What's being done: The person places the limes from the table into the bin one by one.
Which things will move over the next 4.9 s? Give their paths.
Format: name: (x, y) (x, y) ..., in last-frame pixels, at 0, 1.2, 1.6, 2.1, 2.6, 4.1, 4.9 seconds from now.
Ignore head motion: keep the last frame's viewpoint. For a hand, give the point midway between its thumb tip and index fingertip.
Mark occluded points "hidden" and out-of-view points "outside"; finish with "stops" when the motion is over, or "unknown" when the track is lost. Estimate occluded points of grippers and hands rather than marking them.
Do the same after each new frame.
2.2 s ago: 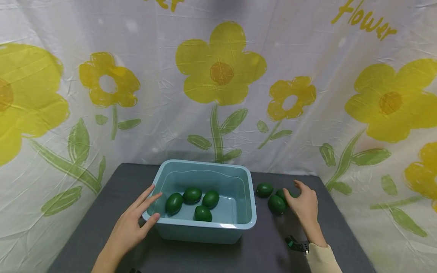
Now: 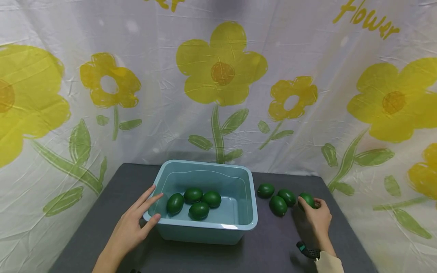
green lime: (307, 201) (274, 181) (263, 179) (251, 182) (243, 185) (232, 222) (232, 222)
right hand: (304, 198) (269, 178) (257, 176) (245, 179) (236, 183) (267, 173) (279, 189)

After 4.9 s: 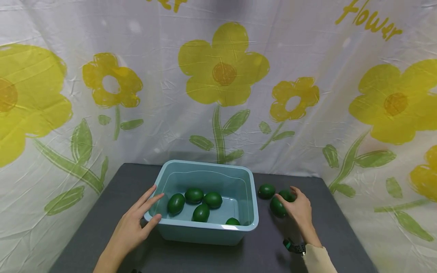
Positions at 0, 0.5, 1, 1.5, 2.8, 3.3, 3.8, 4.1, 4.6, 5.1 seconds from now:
green lime: (278, 207) (278, 207) (277, 205) (275, 205) (281, 185) (272, 181) (257, 179) (245, 181) (240, 187) (227, 203)
right hand: (280, 190) (281, 196) (274, 200) (270, 202) (278, 180) (270, 176) (254, 175) (242, 178) (235, 183) (239, 184)

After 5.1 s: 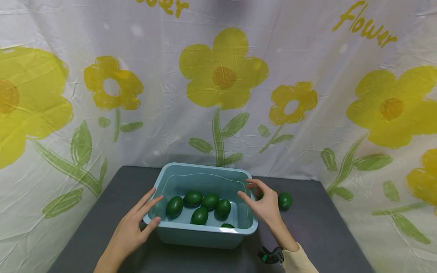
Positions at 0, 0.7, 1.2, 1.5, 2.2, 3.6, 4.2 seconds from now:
green lime: (285, 201) (285, 201) (285, 201) (284, 198) (285, 199) (286, 189) (274, 177)
right hand: (239, 186) (264, 182) (276, 187) (279, 192) (281, 197) (283, 186) (270, 174)

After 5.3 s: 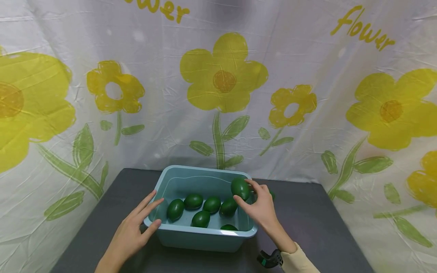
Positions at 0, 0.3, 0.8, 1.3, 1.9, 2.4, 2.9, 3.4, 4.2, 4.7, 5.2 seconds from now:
green lime: (240, 190) (240, 192) (232, 220) stops
green lime: (272, 196) (272, 196) (272, 196) (272, 196) (272, 196) (266, 197) (266, 197) (266, 198) (274, 190) (271, 179) (260, 174)
right hand: (236, 187) (235, 189) (237, 190) (260, 176) (268, 187) (264, 196) (263, 196) (263, 196) (269, 189) (266, 178) (256, 174)

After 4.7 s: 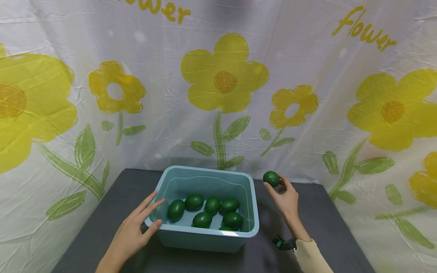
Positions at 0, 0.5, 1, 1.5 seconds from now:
green lime: (272, 179) (261, 174) (249, 180) hidden
right hand: (267, 179) (256, 175) (244, 180) unknown

